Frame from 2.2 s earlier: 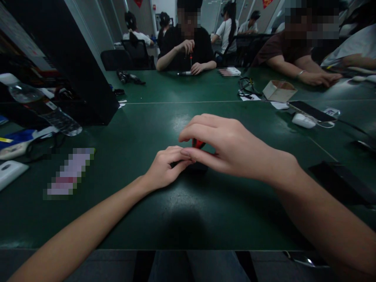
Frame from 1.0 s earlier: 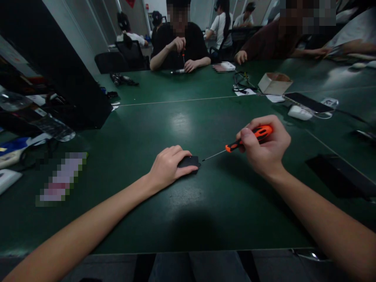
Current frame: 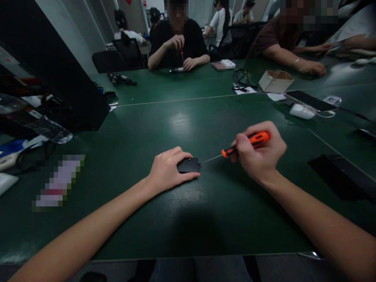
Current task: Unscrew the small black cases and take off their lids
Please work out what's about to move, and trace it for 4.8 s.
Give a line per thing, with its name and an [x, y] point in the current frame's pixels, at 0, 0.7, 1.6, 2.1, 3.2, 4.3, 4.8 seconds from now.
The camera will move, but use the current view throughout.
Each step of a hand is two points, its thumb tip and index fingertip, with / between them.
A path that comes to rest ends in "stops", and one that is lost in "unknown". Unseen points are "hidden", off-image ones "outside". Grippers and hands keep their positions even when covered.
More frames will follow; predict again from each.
orange and black screwdriver: [236, 148] [223, 145] [207, 149] [201, 157] [195, 151] [183, 186] [183, 186]
black case with green circuit board: [186, 169] [186, 169] [186, 169] [186, 169] [186, 169] [286, 115] [297, 138]
black case lid: [186, 164] [186, 164] [180, 162] [181, 163] [160, 140] [176, 154] [177, 154]
left hand: [199, 175]/[192, 159] [198, 172]/[190, 158] [183, 170]/[180, 157] [183, 172]/[181, 158] [150, 133]/[167, 138] [173, 149]/[180, 145] [174, 161]/[177, 148]
right hand: [231, 139]/[239, 143] [222, 129]/[227, 135] [208, 147]/[210, 145] [203, 162]/[196, 155] [199, 155]/[197, 152] [281, 117]/[288, 108] [278, 125]/[290, 122]

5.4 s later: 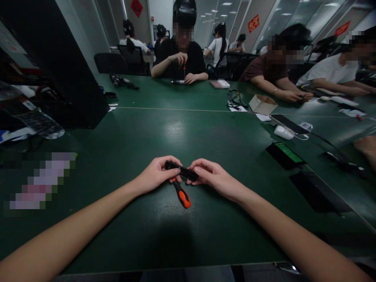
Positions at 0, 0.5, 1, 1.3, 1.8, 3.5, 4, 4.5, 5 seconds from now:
orange and black screwdriver: [179, 190] [179, 190] [179, 190] [179, 190] [179, 190] [180, 183] [171, 171] [183, 144] [184, 146]
black case lid: [182, 171] [230, 136] [285, 150] [286, 149] [285, 150] [277, 154] stops
black case with green circuit board: [319, 193] hidden hidden hidden hidden hidden [176, 184] [178, 180] [178, 180]
black case lid: [324, 189] hidden hidden hidden hidden hidden [177, 178] stops
left hand: [183, 171]/[182, 168] [184, 176]/[187, 166] [183, 178]/[188, 174] [184, 178]/[187, 174] [184, 179]/[187, 176] [183, 182]/[189, 179] [179, 172]/[184, 165] [184, 184]/[190, 169] [183, 184]/[190, 169]
right hand: [193, 169]/[190, 170] [241, 147]/[239, 141] [286, 152]/[291, 150] [286, 153]/[290, 152] [287, 153]/[290, 153] unknown

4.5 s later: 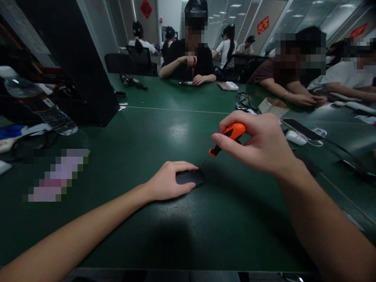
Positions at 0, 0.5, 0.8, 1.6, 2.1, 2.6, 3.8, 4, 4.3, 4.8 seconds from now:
orange and black screwdriver: [219, 146] [212, 148] [215, 155] [216, 154] [208, 163] [208, 164] [245, 160] [246, 162] [242, 161] [229, 163]
right hand: [212, 138]/[220, 138] [204, 144]/[209, 142] [218, 159]/[210, 155] [215, 158]/[206, 150] [209, 163]/[200, 159] [207, 164]/[200, 162] [239, 149]/[240, 151] [246, 150]/[250, 151] [241, 150]/[244, 151] [228, 150]/[230, 160]

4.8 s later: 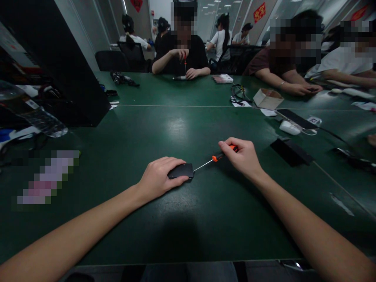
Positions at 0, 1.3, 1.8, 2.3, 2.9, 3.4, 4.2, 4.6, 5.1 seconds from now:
orange and black screwdriver: [219, 157] [197, 163] [200, 162] [191, 162] [200, 157] [192, 156] stops
left hand: [187, 178]/[185, 165] [183, 179]/[184, 164] [183, 179]/[183, 164] [183, 181]/[185, 164] [182, 182]/[186, 165] [182, 182]/[185, 166] [174, 182]/[179, 165] [174, 180]/[179, 164] [174, 178]/[179, 163]
right hand: [217, 144]/[220, 154] [198, 167]/[195, 160] [202, 164]/[195, 159] [194, 166]/[187, 161] [202, 162]/[198, 158] [194, 177]/[187, 162] [191, 181]/[183, 168] [190, 179]/[183, 168] [191, 177]/[185, 169]

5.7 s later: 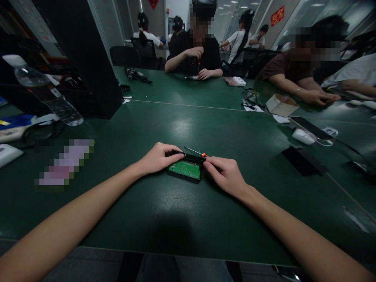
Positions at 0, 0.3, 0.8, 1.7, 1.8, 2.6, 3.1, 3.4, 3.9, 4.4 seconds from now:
black case lid: [189, 157] [189, 154] [190, 156] [189, 156] [189, 156] [191, 158] [190, 157] [189, 157] [189, 157] [187, 148]
left hand: [185, 157]/[186, 158] [183, 154]/[184, 157] [180, 153]/[183, 154] [177, 154]/[181, 155] [177, 154]/[180, 156] [177, 158]/[181, 158] [177, 157]/[180, 158] [176, 158]/[179, 159] [177, 157]/[173, 164] [179, 148]/[181, 154]
right hand: [206, 163]/[199, 164] [205, 162]/[200, 162] [207, 162]/[202, 161] [206, 163]/[202, 161] [206, 164]/[201, 161] [207, 164]/[203, 162] [206, 164]/[203, 161] [206, 164]/[202, 162] [205, 163]/[202, 163] [194, 180]/[194, 158]

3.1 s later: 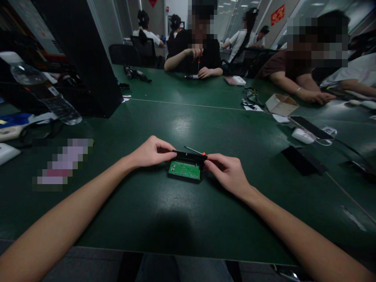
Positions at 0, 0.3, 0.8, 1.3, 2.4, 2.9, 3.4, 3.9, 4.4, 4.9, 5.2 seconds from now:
black case with green circuit board: [184, 171] [184, 171] [184, 171] [184, 171] [335, 202] [338, 207] stops
black case lid: [189, 157] [189, 157] [189, 156] [187, 147] [202, 170] [229, 178] [342, 191] [339, 193] stops
left hand: [177, 157]/[180, 157] [176, 157]/[178, 159] [176, 157]/[173, 164] [179, 148]/[180, 153] [193, 164]/[194, 160] [196, 176]/[201, 165] [196, 174]/[199, 172] [195, 175]/[199, 174] [196, 175]/[199, 175] stops
right hand: [206, 163]/[202, 161] [205, 163]/[201, 161] [205, 163]/[201, 163] [194, 180]/[193, 158] [310, 192]/[308, 177] [241, 190]/[228, 176] [348, 205]/[346, 192] [338, 199]/[335, 188] [340, 202]/[331, 189] [336, 198]/[331, 193] [338, 194]/[335, 192]

